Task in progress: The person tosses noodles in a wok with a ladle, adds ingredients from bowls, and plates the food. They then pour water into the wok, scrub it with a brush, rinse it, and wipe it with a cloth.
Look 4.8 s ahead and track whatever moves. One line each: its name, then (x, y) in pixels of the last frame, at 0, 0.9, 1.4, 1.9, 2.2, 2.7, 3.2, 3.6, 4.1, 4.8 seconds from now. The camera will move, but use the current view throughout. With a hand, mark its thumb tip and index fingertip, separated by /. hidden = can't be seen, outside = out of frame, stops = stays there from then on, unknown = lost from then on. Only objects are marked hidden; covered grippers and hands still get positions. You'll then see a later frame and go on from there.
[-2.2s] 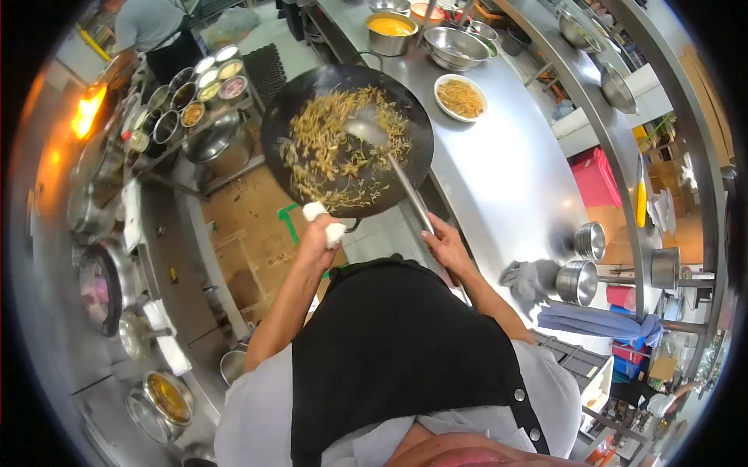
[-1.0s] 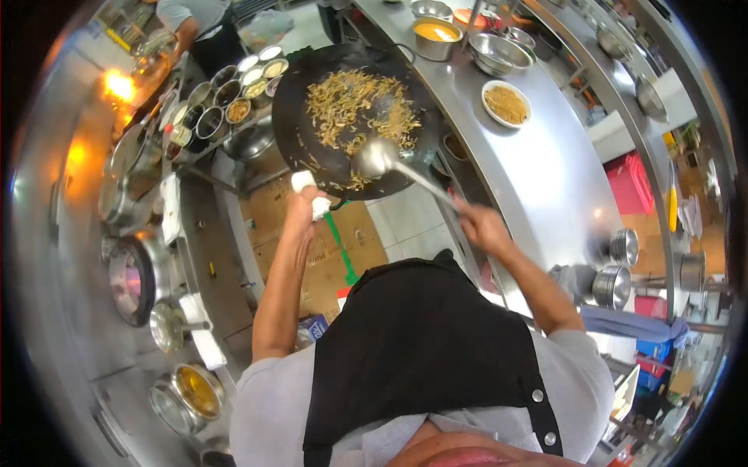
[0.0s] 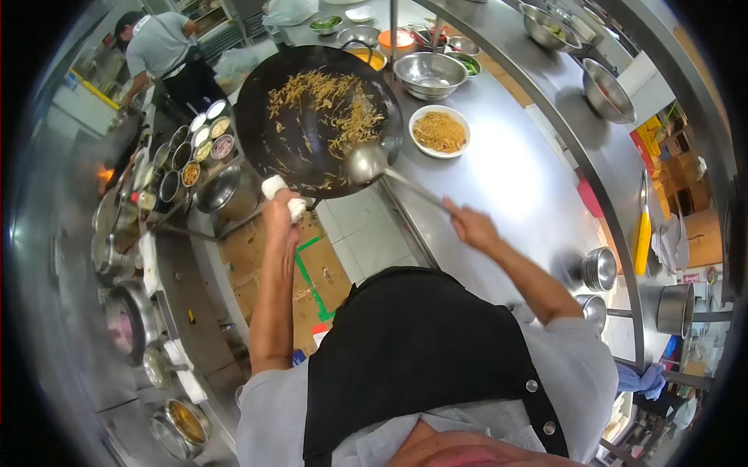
large black wok: (318, 121) (354, 80) (353, 77) (353, 79) (352, 83) (338, 85) (316, 175) (288, 220) (174, 285) (116, 338)
long steel ladle with wooden grip: (400, 179) (405, 102) (421, 89) (478, 122) (422, 75) (478, 135) (482, 161) (445, 133) (171, 230) (120, 298)
small folded white cloth: (284, 196) (336, 151) (346, 145) (350, 144) (342, 153) (327, 150) (295, 245) (276, 290) (193, 342) (136, 362)
left hand: (292, 192)/(290, 192) (344, 143)/(341, 145) (355, 139)/(350, 138) (358, 137)/(352, 134) (351, 145)/(344, 144) (336, 143)/(330, 141) (301, 238)/(299, 238) (280, 283)/(278, 284) (194, 336)/(194, 337) (133, 356)/(135, 359)
right hand: (456, 222)/(444, 200) (441, 158)/(438, 133) (455, 134)/(449, 112) (518, 176)/(515, 153) (463, 115)/(458, 95) (518, 180)/(513, 158) (497, 208)/(499, 189) (452, 196)/(458, 173) (202, 264)/(217, 273) (135, 292)/(144, 292)

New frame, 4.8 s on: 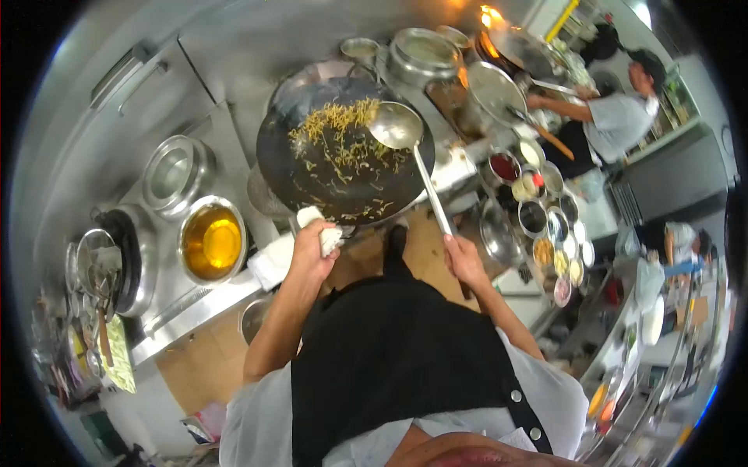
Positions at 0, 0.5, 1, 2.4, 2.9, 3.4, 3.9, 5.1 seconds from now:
large black wok: (345, 149) (333, 97) (330, 91) (329, 91) (329, 91) (334, 88) (333, 95) (329, 105)
long steel ladle with wooden grip: (423, 175) (393, 37) (376, 47) (379, 47) (393, 77) (439, 53) (422, 58) (421, 53)
small folded white cloth: (319, 229) (326, 153) (321, 146) (324, 146) (330, 141) (327, 153) (332, 143) (345, 129)
left hand: (329, 220)/(323, 225) (331, 148)/(329, 153) (326, 139)/(323, 140) (328, 140)/(326, 140) (333, 131)/(334, 136) (308, 144)/(326, 148) (335, 134)/(337, 138) (335, 119)/(355, 115)
right hand: (448, 235)/(447, 252) (414, 61)/(413, 57) (384, 52)/(386, 57) (387, 47)/(389, 52) (424, 89)/(418, 93) (432, 63)/(433, 68) (443, 76)/(444, 83) (439, 65)/(439, 70)

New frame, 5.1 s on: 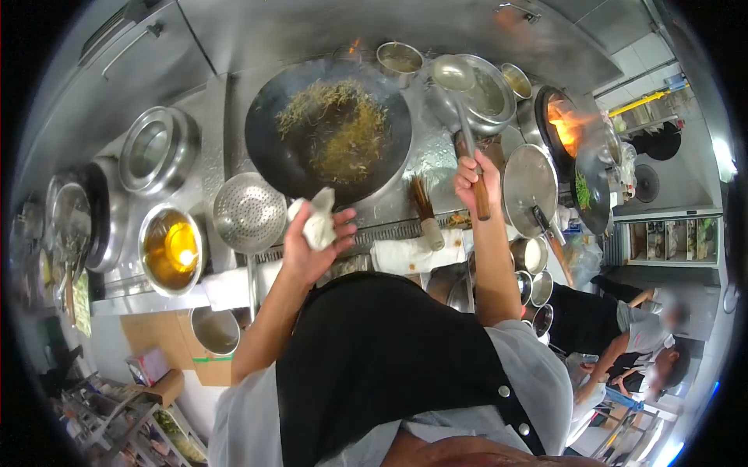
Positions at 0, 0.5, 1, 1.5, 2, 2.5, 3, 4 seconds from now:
long steel ladle with wooden grip: (464, 123) (434, 135) (479, 106) (411, 146) (478, 106) (472, 105) (422, 143) (311, 171)
small folded white cloth: (314, 221) (298, 270) (340, 230) (333, 236) (337, 236) (340, 228) (313, 247) (299, 231)
bamboo wok brush: (427, 214) (427, 214) (427, 214) (427, 214) (427, 214) (427, 214) (427, 214) (411, 226)
left hand: (304, 205)/(334, 200) (303, 264)/(310, 263) (343, 243)/(333, 227) (333, 248)/(328, 233) (339, 244)/(332, 232) (339, 238)/(331, 223) (313, 235)/(329, 224) (295, 217)/(308, 215)
right hand: (478, 150)/(474, 159) (446, 180)/(442, 169) (483, 116)/(483, 120) (433, 188)/(435, 188) (464, 128)/(466, 121) (474, 117)/(474, 120) (442, 182)/(431, 177) (416, 247)/(420, 230)

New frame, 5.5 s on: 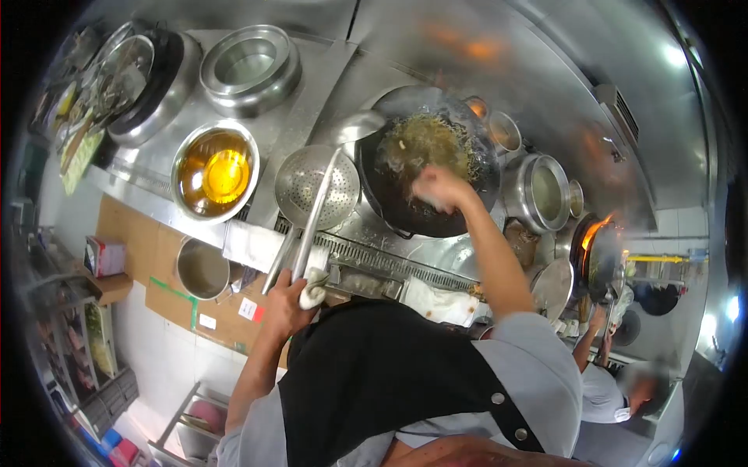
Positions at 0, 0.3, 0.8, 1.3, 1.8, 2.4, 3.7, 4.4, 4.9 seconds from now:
long steel ladle with wooden grip: (327, 181) (308, 222) stops
small folded white cloth: (312, 288) (303, 308) (313, 274) (396, 224) (378, 210) (370, 197) stops
bamboo wok brush: (423, 187) (398, 173) (407, 154) (423, 148) (408, 164) (401, 139) (477, 163) (452, 142) (476, 157)
left hand: (316, 302)/(309, 283) (316, 314)/(307, 300) (327, 284)/(314, 267) (400, 217)/(392, 219) (389, 210)/(382, 201) (378, 198)/(373, 195) (382, 202)/(363, 193) (382, 203)/(363, 193) (383, 200)/(369, 189)
right hand: (416, 189)/(422, 189) (398, 173)/(400, 175) (405, 147)/(404, 157) (418, 148)/(419, 154) (414, 172)/(420, 168) (403, 145)/(404, 148) (489, 178)/(491, 173) (467, 150)/(468, 145) (491, 170)/(491, 165)

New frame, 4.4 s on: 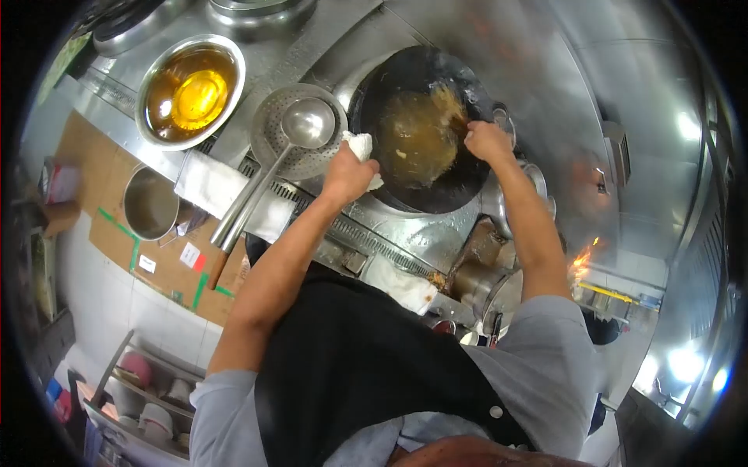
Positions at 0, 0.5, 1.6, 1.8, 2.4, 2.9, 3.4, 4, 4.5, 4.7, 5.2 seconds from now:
large black wok: (421, 128) (423, 131) (425, 132) (427, 133) (429, 130) (435, 138) (433, 145) (432, 143) (434, 143) (439, 142) (441, 141)
small folded white cloth: (362, 155) (363, 154) (362, 158) (362, 158) (362, 159) (365, 165) (369, 170) (368, 168) (369, 167) (372, 170) (371, 173)
bamboo wok brush: (458, 123) (476, 145) (456, 110) (474, 156) (454, 173) (502, 150) (461, 218) (465, 210) (445, 221) (448, 219) (500, 179)
left hand: (373, 164)/(351, 148) (374, 161)/(360, 146) (376, 166)/(365, 152) (374, 168)/(361, 152) (372, 166)/(362, 150) (379, 170)/(374, 160) (384, 177)/(378, 177) (382, 172)/(378, 173) (384, 176)/(377, 176) (387, 176)/(381, 176) (381, 177)/(379, 176)
right hand: (474, 135)/(474, 131) (490, 162)/(490, 158) (473, 130)/(475, 127) (483, 174)/(483, 168) (467, 178)/(468, 175) (515, 166)/(515, 157) (471, 233)/(463, 222) (463, 242)/(474, 225) (441, 252)/(455, 233) (444, 254)/(454, 235) (504, 199)/(500, 191)

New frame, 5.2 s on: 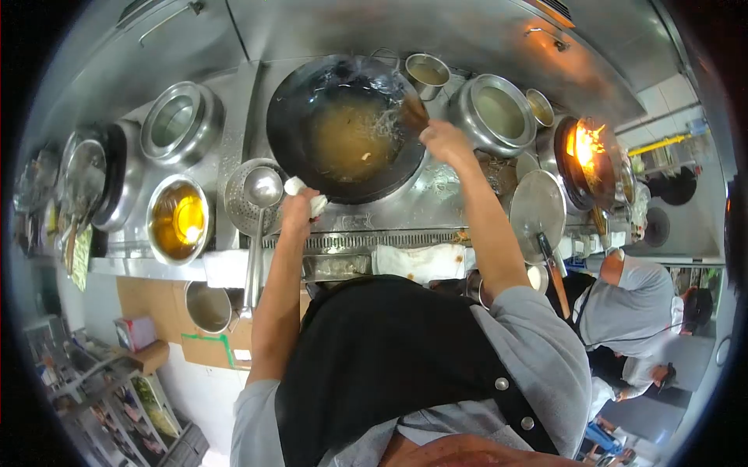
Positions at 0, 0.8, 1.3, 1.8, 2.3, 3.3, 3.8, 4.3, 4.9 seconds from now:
large black wok: (347, 130) (343, 125) (347, 131) (336, 137) (342, 131) (329, 127) (342, 143) (342, 150) (353, 144)
small folded white cloth: (305, 195) (309, 198) (305, 191) (270, 176) (256, 161) (234, 155) (241, 165) (232, 187) (303, 236)
bamboo wok brush: (416, 117) (330, 74) (361, 81) (411, 255) (428, 316) (414, 299) (395, 128) (435, 188) (437, 240)
left hand: (314, 192)/(313, 192) (318, 194)/(319, 195) (314, 190)/(316, 192) (280, 174)/(280, 176) (265, 163)/(264, 161) (242, 159)/(242, 152) (253, 184)/(244, 163) (241, 188)/(236, 173) (309, 228)/(305, 227)
right hand: (429, 131)/(431, 126) (336, 89)/(341, 81) (386, 119)/(396, 87) (406, 282)/(423, 265) (417, 336)/(434, 325) (409, 321)/(429, 307) (376, 137)/(389, 130) (428, 214)/(437, 199) (394, 260)/(405, 244)

